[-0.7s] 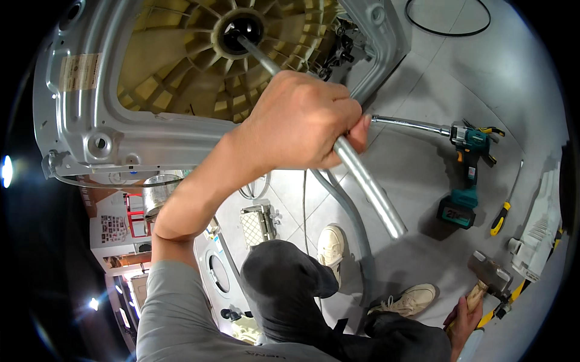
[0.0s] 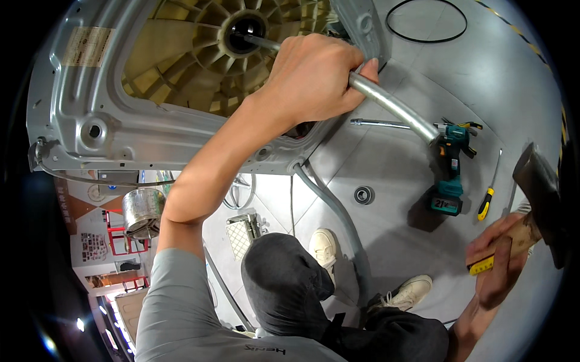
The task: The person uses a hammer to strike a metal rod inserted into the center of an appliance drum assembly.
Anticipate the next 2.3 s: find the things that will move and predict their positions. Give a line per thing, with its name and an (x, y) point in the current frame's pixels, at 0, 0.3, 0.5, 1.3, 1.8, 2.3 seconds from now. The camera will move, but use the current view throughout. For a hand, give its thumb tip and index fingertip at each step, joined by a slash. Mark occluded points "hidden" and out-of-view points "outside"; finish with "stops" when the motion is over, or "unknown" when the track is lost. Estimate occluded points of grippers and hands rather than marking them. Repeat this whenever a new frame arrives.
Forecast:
long silver metal rod: (357, 81) (356, 80) (347, 84) (341, 72) stops
sledge hammer with wooden handle: (535, 217) (549, 212) hidden (474, 214) (455, 202) (451, 203)
left hand: (370, 67)/(340, 75) (372, 65)/(341, 73) (360, 71)/(330, 79) (362, 50)/(332, 65) (365, 53)/(340, 65) (364, 53)/(335, 66)
right hand: (506, 232)/(505, 221) (514, 248)/(515, 228) (558, 223)/(547, 192) (433, 230)/(434, 223) (417, 217)/(414, 224) (411, 213)/(408, 222)

